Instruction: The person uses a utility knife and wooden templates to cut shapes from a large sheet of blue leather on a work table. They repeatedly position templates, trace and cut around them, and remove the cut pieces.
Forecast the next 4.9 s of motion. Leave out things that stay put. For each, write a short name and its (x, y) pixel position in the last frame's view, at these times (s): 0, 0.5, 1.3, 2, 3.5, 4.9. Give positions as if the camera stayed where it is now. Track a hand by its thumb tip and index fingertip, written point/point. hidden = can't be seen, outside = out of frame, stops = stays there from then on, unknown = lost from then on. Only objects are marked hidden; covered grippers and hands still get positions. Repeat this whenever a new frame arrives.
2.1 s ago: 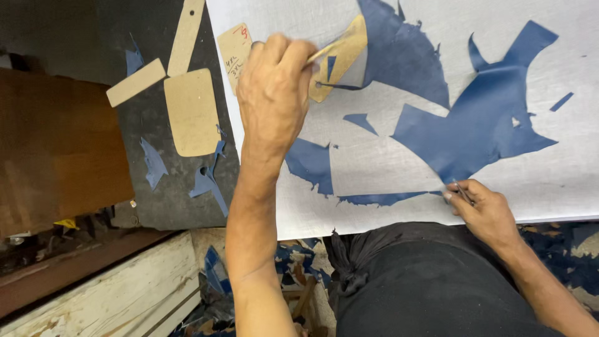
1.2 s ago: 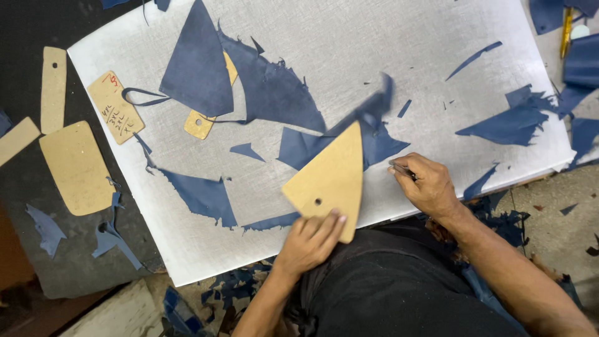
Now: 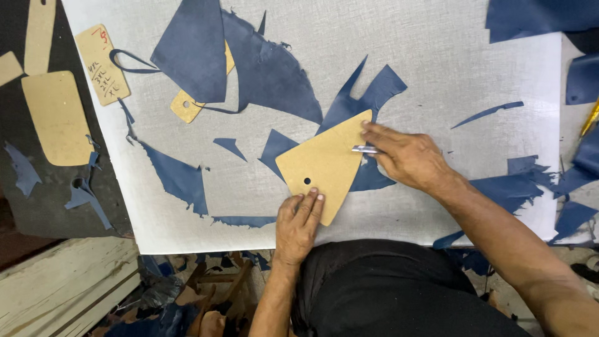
metal utility knife: (367, 150) (353, 137) (441, 80) (395, 103) hidden (271, 196)
triangular tan template: (326, 164) (321, 169) (330, 88) hidden (238, 26) (238, 26)
curved ragged blue leather offcut: (271, 75) (271, 75) (225, 122) (135, 245) stops
blue leather scrap with a thin tail: (178, 178) (178, 178) (178, 178) (178, 178) (170, 218) (233, 223)
left hand: (315, 212)/(319, 194) (307, 199)/(295, 175) (202, 118)/(195, 125) (227, 215)/(209, 204) (178, 197)/(176, 194) (264, 253)/(240, 209)
right hand: (376, 155)/(367, 137) (365, 144)/(360, 118) (418, 95)/(420, 96) (387, 121)/(398, 104) unknown

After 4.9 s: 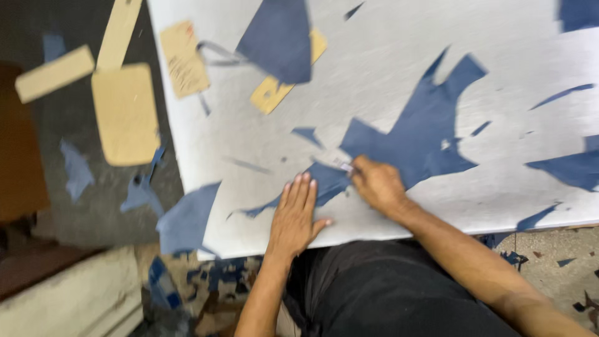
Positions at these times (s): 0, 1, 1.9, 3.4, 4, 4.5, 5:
metal utility knife: (344, 167) (379, 173) (374, 163) (349, 188) (317, 200) (374, 154) (348, 194)
long rounded tan template with a hole: (287, 73) (288, 56) (320, 172) (302, 190) (320, 180) (320, 185) (207, 161)
blue leather scrap with a thin tail: (320, 184) (327, 169) stops
left hand: (337, 221)/(315, 178) (280, 97)/(265, 79) (307, 204)/(297, 183) (318, 210)/(309, 187) (305, 189)/(322, 171) (303, 185)/(324, 170) (226, 168)/(227, 177)
right hand: (353, 173)/(357, 168) (377, 182)/(380, 185) (379, 176)/(380, 158) (362, 202)/(354, 184) (336, 198)/(321, 194) (372, 166)/(350, 163) (355, 201)/(351, 189)

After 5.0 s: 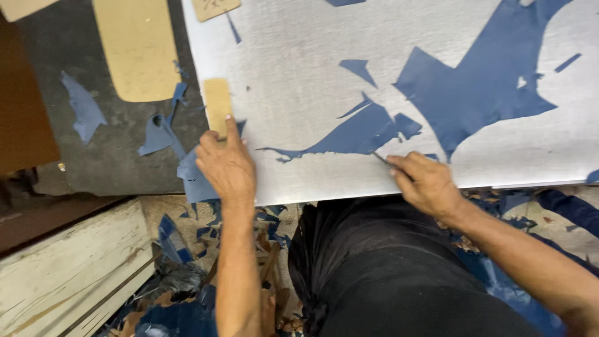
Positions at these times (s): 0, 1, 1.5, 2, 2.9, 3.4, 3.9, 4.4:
metal utility knife: (385, 160) (362, 162) (385, 97) (563, 53) outside outside outside outside
long rounded tan template with a hole: (219, 117) (208, 105) stops
blue leather scrap with a thin tail: (356, 134) (360, 126) (416, 78) stops
short rectangular blue leather strip: (363, 126) (363, 126) (359, 114) (503, 68) outside outside outside hidden
left hand: (244, 128)/(245, 138) (318, 132)/(313, 125) (338, 131)/(330, 129) (454, 70)/(450, 57) outside outside outside outside
right hand: (392, 169)/(388, 155) (375, 167)/(370, 154) (378, 109)/(382, 98) (546, 50)/(541, 55) outside outside outside outside

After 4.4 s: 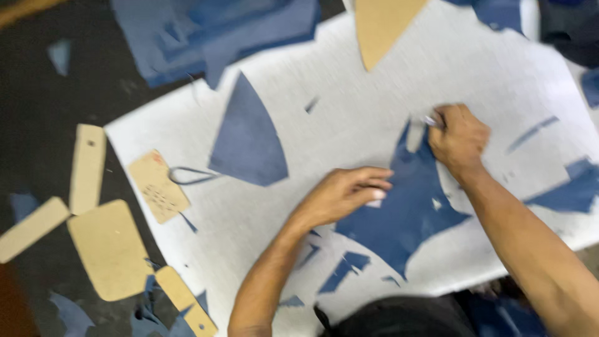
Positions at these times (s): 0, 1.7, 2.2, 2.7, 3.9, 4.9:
metal utility knife: (432, 121) (470, 95) (472, 101) (474, 107) (438, 109) (443, 104)
long rounded tan template with a hole: (185, 301) (185, 301) (209, 245) (256, 217) (341, 221) (390, 181)
left hand: (377, 190)/(384, 168) (291, 197)/(265, 183) (204, 250)/(188, 244) (245, 248)/(219, 230) (369, 271)/(345, 256) (462, 209)/(397, 193)
right hand: (439, 114)/(441, 113) (468, 115)/(472, 116) unknown

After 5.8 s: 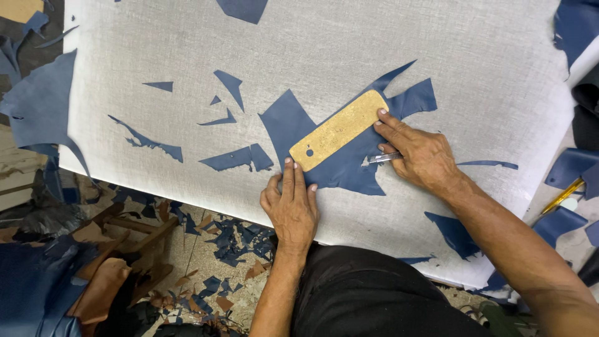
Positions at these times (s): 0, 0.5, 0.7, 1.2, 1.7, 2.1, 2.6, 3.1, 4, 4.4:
metal utility knife: (382, 158) (383, 119) (327, 132) (401, 88) (369, 108) (380, 182) (307, 184) (339, 220) (372, 163) (398, 146)
long rounded tan template with a hole: (339, 130) (336, 127) (338, 130) (343, 135) (332, 146) (343, 145) (358, 143) (350, 148) (340, 148) (337, 154)
left hand: (314, 186)/(296, 165) (360, 196)/(328, 160) (372, 192)/(333, 150) (376, 186)/(339, 148) (366, 161)/(359, 122) (335, 137)/(366, 125) (334, 136)/(372, 120) (353, 132)/(374, 124) (309, 190)/(303, 175) (303, 193)/(299, 178)
right hand: (382, 148)/(380, 129) (389, 126)/(382, 108) (340, 141)/(314, 131) (384, 109)/(360, 100) (384, 124)/(376, 108) (386, 195)/(382, 176) (309, 189)/(308, 182) (355, 239)/(344, 221) (375, 156)/(372, 139) (395, 152)/(400, 125)

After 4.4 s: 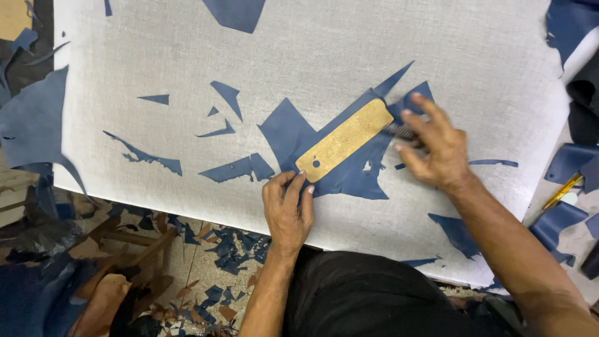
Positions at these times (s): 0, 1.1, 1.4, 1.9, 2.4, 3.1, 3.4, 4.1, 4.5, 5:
metal utility knife: (403, 133) (482, 79) (430, 116) (505, 80) (516, 26) (394, 187) (399, 202) (463, 331) outside (592, 283)
long rounded tan template with a hole: (344, 140) (380, 127) (346, 66) (340, 86) (340, 86) (122, 47) (149, 98) (445, 116) (582, 206) (237, 151)
large forked blue leather piece: (346, 164) (346, 164) (346, 164) (346, 164) (346, 164) (378, 145) (396, 163) hidden hidden hidden
long rectangular blue leather strip: hidden hidden (383, 120) (498, 77) outside stops
jagged triangular blue leather scrap: (456, 234) (456, 234) (456, 234) (456, 234) (456, 234) (456, 234) (456, 234) (456, 234) (548, 212) outside
left hand: (312, 182)/(307, 167) (341, 163)/(374, 126) (336, 106)/(333, 78) (425, 128)/(412, 117) (356, 19)/outside (138, 107)/(136, 97) (152, 133)/(141, 118) (390, 124)/(399, 87) (533, 193)/(544, 179) (244, 182)/(239, 158)
right hand: (400, 139)/(404, 112) (471, 98)/(450, 91) (431, 124)/(442, 104) (488, 71)/(501, 69) (515, 30)/(528, 10) (408, 185)/(401, 177) (394, 200)/(395, 184) (460, 316)/(472, 309) (495, 328)/(501, 323) (581, 280)/outside

